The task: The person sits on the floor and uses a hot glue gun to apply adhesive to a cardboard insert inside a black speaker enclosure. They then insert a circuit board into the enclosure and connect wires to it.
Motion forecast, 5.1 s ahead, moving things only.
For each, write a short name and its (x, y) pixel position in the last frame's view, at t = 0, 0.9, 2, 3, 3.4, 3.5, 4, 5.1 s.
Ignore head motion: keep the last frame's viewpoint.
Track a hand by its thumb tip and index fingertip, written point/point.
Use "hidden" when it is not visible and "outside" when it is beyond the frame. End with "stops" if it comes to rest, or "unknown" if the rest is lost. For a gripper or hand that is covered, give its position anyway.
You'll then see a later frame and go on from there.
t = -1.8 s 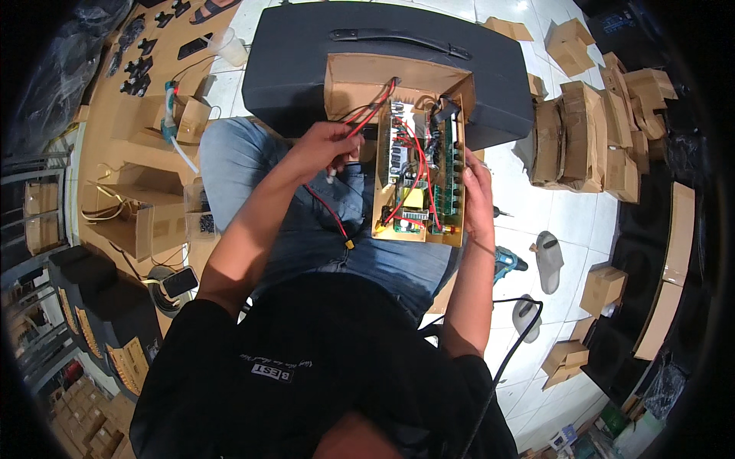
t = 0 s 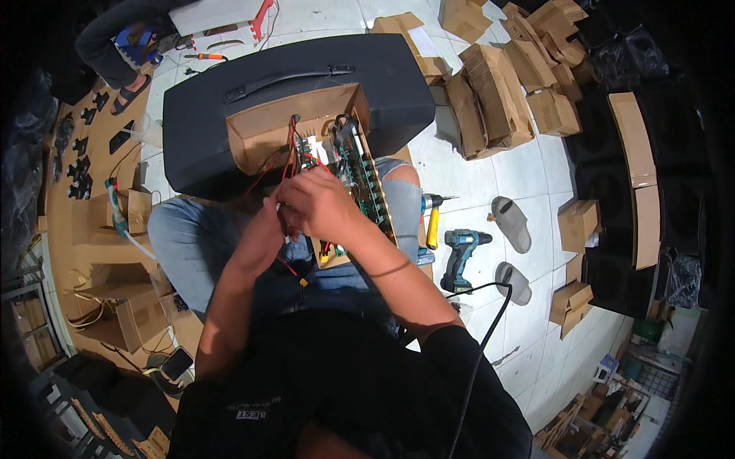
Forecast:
orange glue tube: hidden hidden hidden hidden hidden hidden (419, 183) (440, 167)
thin black wire with white connector: (273, 166) (279, 170) (279, 168) (269, 178) (262, 170) (264, 172) hidden (258, 166)
red and black wires with yellow plug: (271, 201) (261, 203) (237, 203) (264, 212) (262, 178) (264, 176) (240, 219) (240, 219)
left hand: (263, 197)/(295, 185) (284, 205)/(279, 182) (241, 198)/(244, 193) (269, 203)/(267, 188) (234, 181)/(245, 172) (233, 182)/(244, 173) (253, 182)/(262, 180) (244, 185)/(243, 168)
right hand: (290, 211)/(285, 199) (287, 202)/(288, 195) (294, 189)/(289, 184) (282, 193)/(273, 184) (392, 177)/(400, 158) (462, 189)/(474, 176) (456, 253)/(461, 248) (443, 169)/(445, 157)

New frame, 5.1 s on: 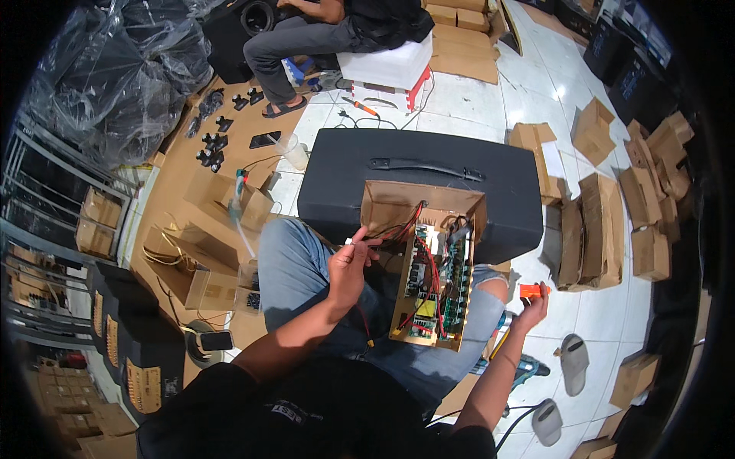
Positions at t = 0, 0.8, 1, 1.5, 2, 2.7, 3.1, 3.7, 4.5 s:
orange glue tube: (533, 291) (485, 279) (437, 282) (433, 271) (429, 270) (432, 272) (430, 272) (432, 269) (424, 269)
thin black wire with white connector: (381, 232) (390, 234) (393, 241) (390, 240) (385, 240) stops
left hand: (363, 242)/(368, 227) (392, 252)/(397, 242) (404, 262)/(407, 253) (408, 264)/(408, 258) (408, 264)/(406, 256) (407, 263)/(406, 256) (406, 262)/(405, 255) (407, 261)/(409, 255) (403, 255)/(410, 255)
right hand: (536, 293)/(541, 283) (491, 285)/(493, 272) (442, 285)/(450, 276) (429, 269)/(439, 268) (429, 267)/(438, 268) (430, 267)/(439, 271) (426, 266)/(438, 272) (427, 262)/(439, 266) (416, 260)/(428, 264)

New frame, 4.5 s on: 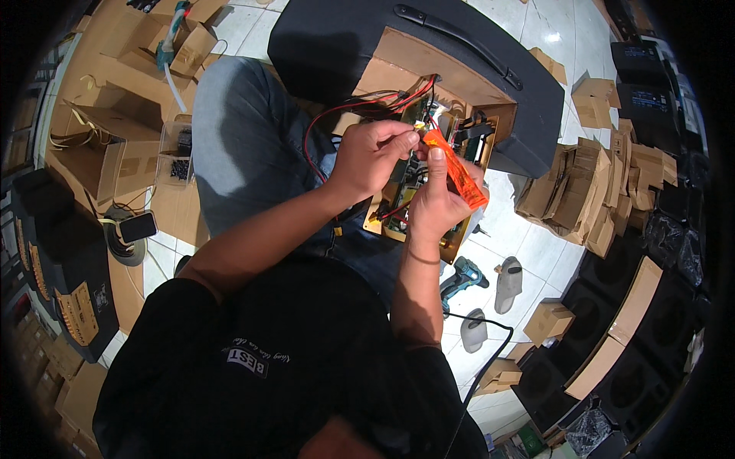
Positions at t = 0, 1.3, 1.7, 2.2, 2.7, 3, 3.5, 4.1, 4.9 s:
orange glue tube: (455, 169) (464, 256) (460, 252) (460, 252) (460, 252) (460, 252) (460, 252) (460, 252) hidden
thin black wire with white connector: (386, 106) (400, 98) (409, 101) (444, 101) (459, 110) (458, 115) (458, 110) (459, 108) (450, 119)
left hand: (414, 135)/(417, 136) (389, 123)/(394, 109) (391, 126)/(396, 115) (447, 138)/(448, 125) (437, 174)/(441, 151) (439, 166)/(438, 141) (402, 151)/(390, 120) (410, 164)/(407, 142) (412, 175)/(415, 143)
right hand: (435, 150)/(445, 157) (459, 256)/(458, 256) (467, 255)/(467, 256) (463, 153)/(469, 133) (478, 161)/(477, 148) (468, 180)/(467, 170) (460, 174)/(460, 172) (459, 176)/(459, 173) (456, 183)/(456, 176)

